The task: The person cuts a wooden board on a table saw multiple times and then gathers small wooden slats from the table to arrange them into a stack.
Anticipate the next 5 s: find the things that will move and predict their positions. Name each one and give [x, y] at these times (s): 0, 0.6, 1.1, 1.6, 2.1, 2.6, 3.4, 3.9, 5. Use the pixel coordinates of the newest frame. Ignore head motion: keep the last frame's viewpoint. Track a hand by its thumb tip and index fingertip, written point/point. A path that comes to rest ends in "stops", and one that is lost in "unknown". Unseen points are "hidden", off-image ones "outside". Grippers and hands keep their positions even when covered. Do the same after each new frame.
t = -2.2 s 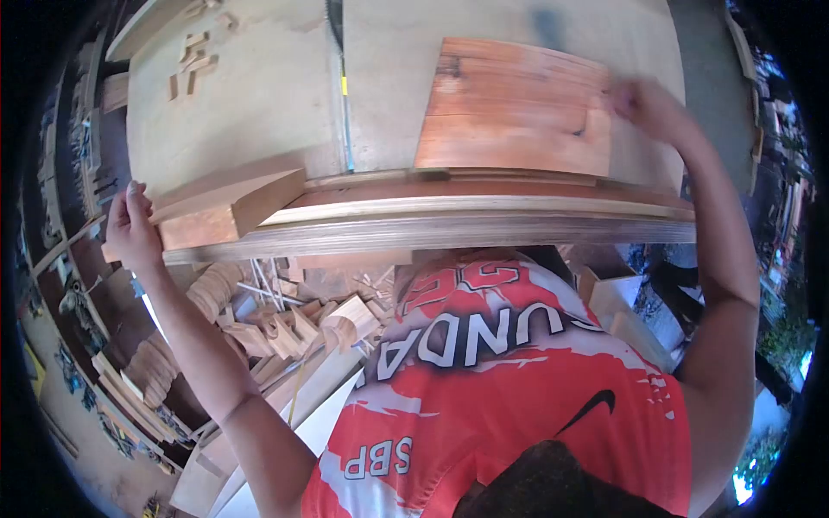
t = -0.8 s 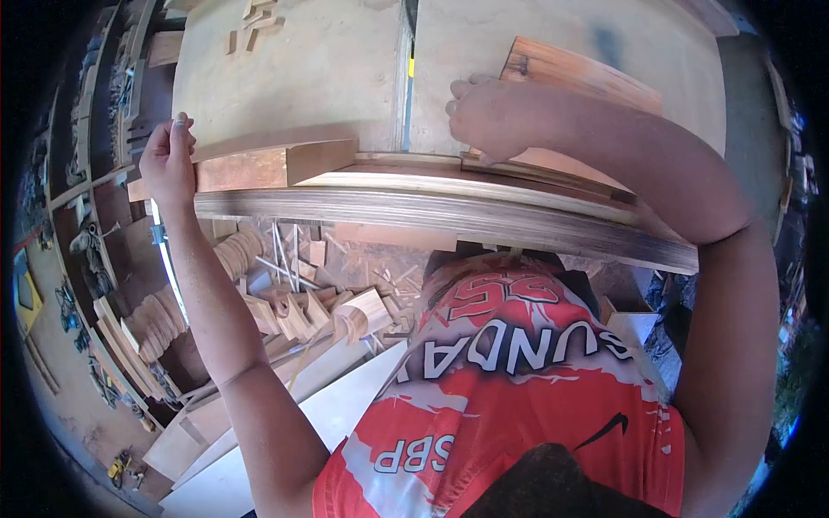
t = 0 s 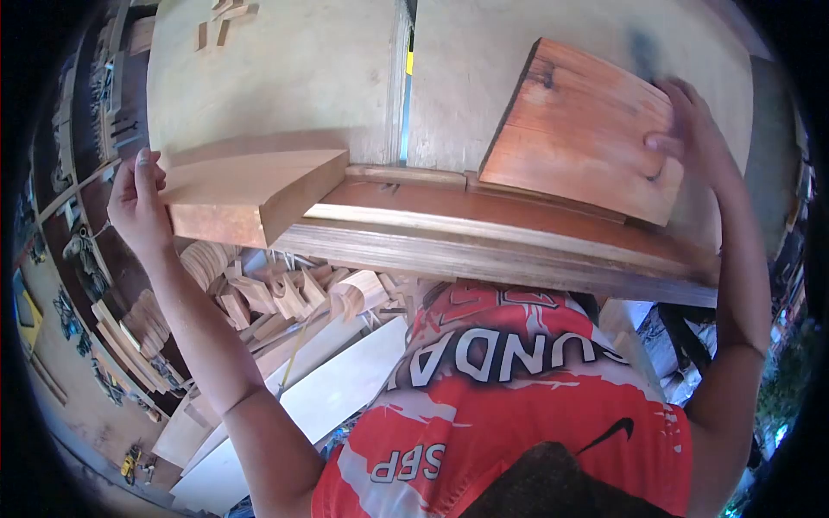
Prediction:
reddish wooden board: [586, 129] [577, 126] [559, 124] [565, 101] [572, 84] [562, 113] [569, 129] [563, 4] outside
plywood crosscut sled: [421, 91] [421, 91] [421, 91] [421, 91] [421, 91] [421, 91] [491, 66] outside outside
left hand: [142, 151]/[155, 151] [140, 150]/[154, 148] [151, 136]/[161, 139] [118, 219]/[127, 207] [334, 167]/[338, 156] [338, 133]/[351, 123] [589, 266]/[575, 267] [632, 93]/[611, 97] outside
right hand: [647, 127]/[657, 74] [642, 123]/[657, 80] [620, 109]/[639, 68] [612, 100]/[631, 58] [613, 98]/[627, 60] [600, 113]/[636, 64] [601, 127]/[639, 63] [597, 21]/outside outside

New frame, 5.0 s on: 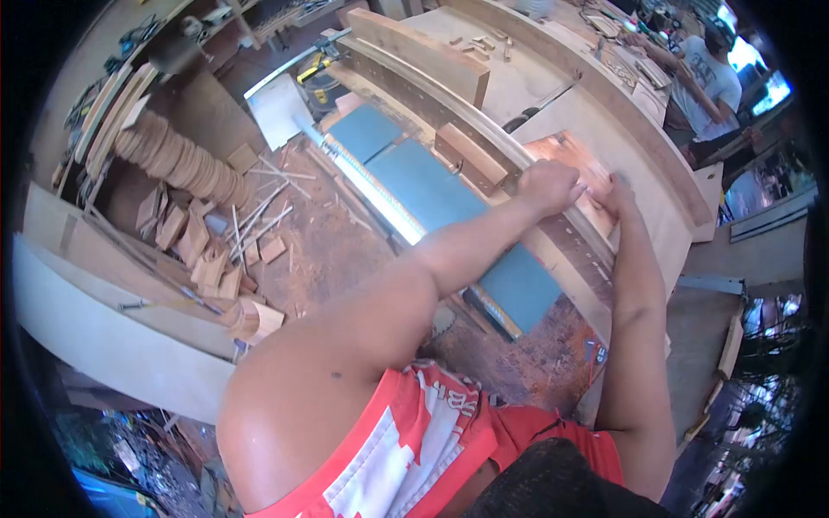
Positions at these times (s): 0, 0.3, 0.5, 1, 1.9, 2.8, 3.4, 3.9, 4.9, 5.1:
reddish wooden board: [578, 166] [540, 213] [532, 220] [528, 237] [533, 210] stops
plywood crosscut sled: [544, 110] [515, 140] [491, 166] stops
small wooden offcut: hidden hidden hidden hidden [431, 167] [409, 99] [409, 66] hidden hidden hidden
left hand: [581, 186]/[567, 182] [518, 262]/[505, 253] [433, 321]/[428, 313] [364, 189]/[379, 188] [372, 37]/[377, 39] [408, 64]/[409, 50] [392, 76]/[401, 69] [344, 48]/[356, 39] [321, 55]/[328, 47] [321, 54]/[328, 47]
right hand: [586, 190]/[610, 172] [548, 235]/[579, 211] [542, 239]/[576, 216] [550, 250]/[582, 225] [438, 174]/[439, 177] [401, 98]/[407, 97] [403, 67]/[414, 65] [421, 86]/[435, 79] [456, 67]/[464, 59] [439, 60]/[437, 51]

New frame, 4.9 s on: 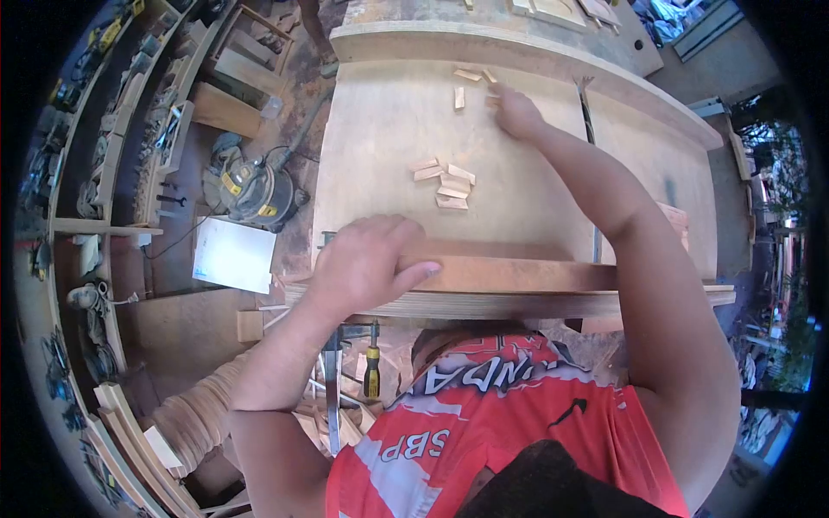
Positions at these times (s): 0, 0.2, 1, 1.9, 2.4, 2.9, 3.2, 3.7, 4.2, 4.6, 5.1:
bunch of small wooden blocks: [448, 183] [448, 183] [448, 183] [448, 183] [448, 183] [448, 183] [448, 183] [450, 169] [467, 174] [470, 171] [456, 162]
left hand: [431, 263]/[414, 236] [431, 263]/[413, 235] [428, 261]/[411, 233] [417, 245]/[410, 227] [507, 233]/[490, 226] [515, 226]/[488, 224] [527, 229]/[495, 224] [423, 194]/[452, 136] [454, 190]/[481, 153] [452, 172]/[471, 138] [282, 363]/[263, 340]
right hand: [497, 109]/[489, 90] [466, 110]/[445, 96] [465, 125]/[451, 99] [620, 193]/[612, 168] [700, 279]/[699, 279] [693, 264]/[693, 265] [695, 262]/[694, 263] [689, 267]/[688, 262] [575, 278]/[617, 242] [576, 271]/[595, 248] [580, 276]/[589, 269]

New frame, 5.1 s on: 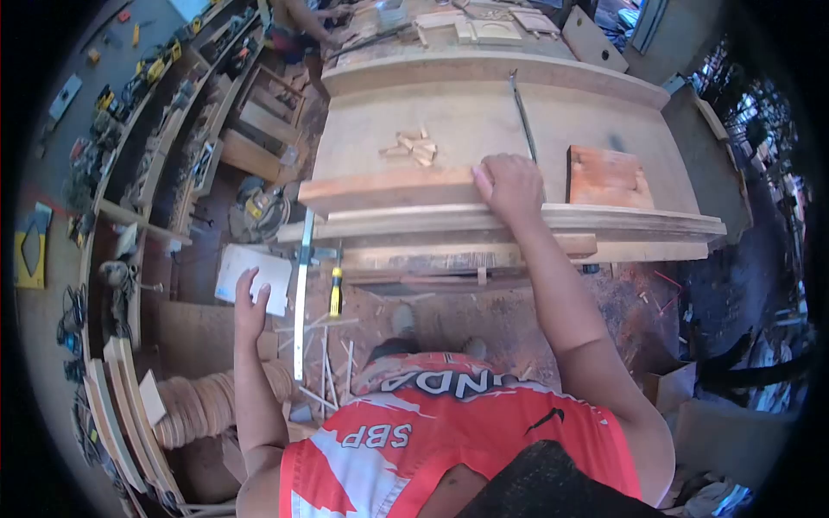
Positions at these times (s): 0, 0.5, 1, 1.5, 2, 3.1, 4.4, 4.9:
long metal file: hidden hidden hidden hidden [366, 39] [366, 39] hidden [385, 41]
left hand: [267, 284]/[257, 266] [266, 317]/[264, 307] [274, 363]/[277, 362] [248, 253]/[253, 249] [240, 240]/[241, 242] [286, 87]/[299, 93] [394, 36]/[410, 35] [374, 50]/[392, 33]
right hand: [478, 167]/[489, 165] [491, 154]/[505, 155] [538, 151]/[547, 151] [514, 165]/[522, 170] [541, 180]/[548, 182] [367, 72]/[385, 62] [362, 63]/[380, 52] [362, 61]/[376, 52]

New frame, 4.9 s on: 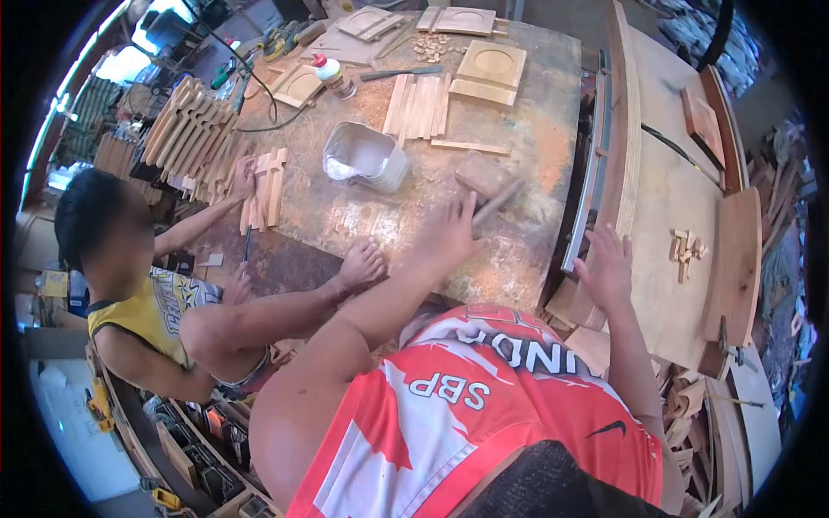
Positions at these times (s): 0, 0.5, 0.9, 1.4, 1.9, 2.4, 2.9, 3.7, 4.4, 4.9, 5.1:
wooden mallet: [482, 184] [531, 132] stops
long metal file: [497, 202] [558, 147] [550, 168] stops
bundle of wooden slats: [417, 106] [417, 106] [417, 101] [422, 103] [426, 107] [432, 98] [454, 198] [448, 227] stops
left hand: [489, 229]/[471, 183] [532, 159]/[525, 137] [446, 95]/[412, 81] [431, 104]/[389, 91] [414, 96]/[384, 107] [418, 83]/[391, 94] [435, 193]/[425, 181] [415, 233]/[403, 212] [439, 239]/[436, 217] [440, 241]/[436, 219] [430, 240]/[427, 217]
right hand: [581, 259]/[592, 230] [581, 258]/[590, 233] [583, 259]/[588, 233] [443, 118]/[455, 110] [434, 113]/[449, 114] [440, 103]/[458, 87] [470, 205]/[489, 181] [476, 232]/[491, 207] [471, 236]/[490, 210] stops

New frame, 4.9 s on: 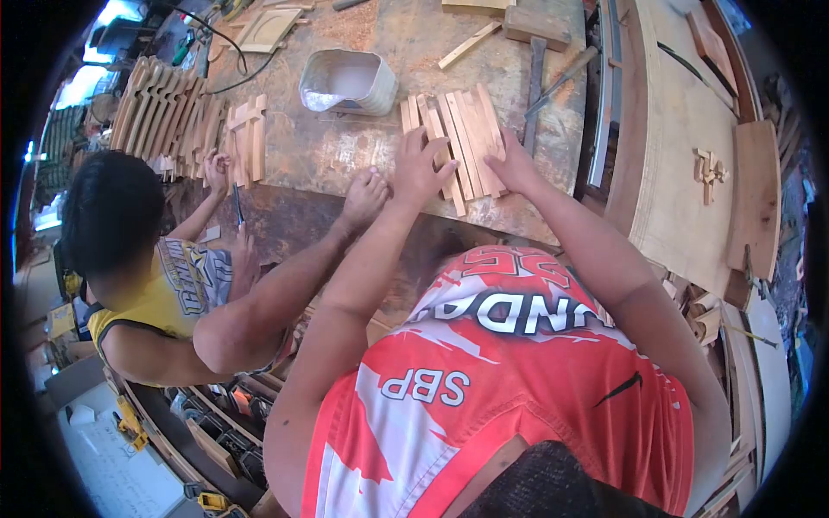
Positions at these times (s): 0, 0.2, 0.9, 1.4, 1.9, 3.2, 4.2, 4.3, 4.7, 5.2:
bundle of wooden slats: [455, 145] [451, 145] [452, 145] [451, 144] [451, 144] [448, 145] [435, 147] [438, 143] [445, 152] [441, 153]
left hand: [452, 161]/[445, 137] [441, 162]/[434, 137] [458, 162]/[451, 142] [448, 158]/[456, 133] [435, 157]/[445, 139] [452, 146]/[455, 128] [461, 152]/[459, 127] [467, 153]/[469, 123] [474, 159]/[480, 129] [475, 159]/[476, 127]
right hand: [487, 154]/[503, 126] [486, 155]/[501, 125] [486, 155]/[501, 126] [486, 154]/[502, 125] [486, 155]/[501, 123] [486, 155]/[501, 124] [460, 170]/[468, 157] [468, 176]/[476, 167] [703, 150]/[708, 146] [710, 189]/[716, 183]

